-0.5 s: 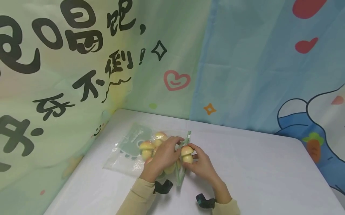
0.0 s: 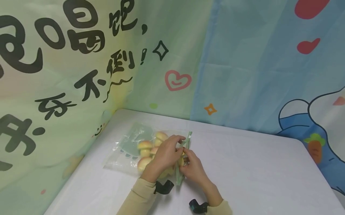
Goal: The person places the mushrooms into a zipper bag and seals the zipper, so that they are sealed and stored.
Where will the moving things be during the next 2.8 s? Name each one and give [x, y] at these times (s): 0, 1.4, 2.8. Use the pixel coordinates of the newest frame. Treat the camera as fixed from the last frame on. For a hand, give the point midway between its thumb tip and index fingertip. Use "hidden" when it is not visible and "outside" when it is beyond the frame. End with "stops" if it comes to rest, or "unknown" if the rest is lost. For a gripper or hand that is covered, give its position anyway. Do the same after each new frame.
clear zipper bag with green seal: [148, 153] [155, 158] [160, 162]
left hand: [187, 142] [197, 162] [203, 145]
right hand: [184, 155] [201, 147] [200, 149]

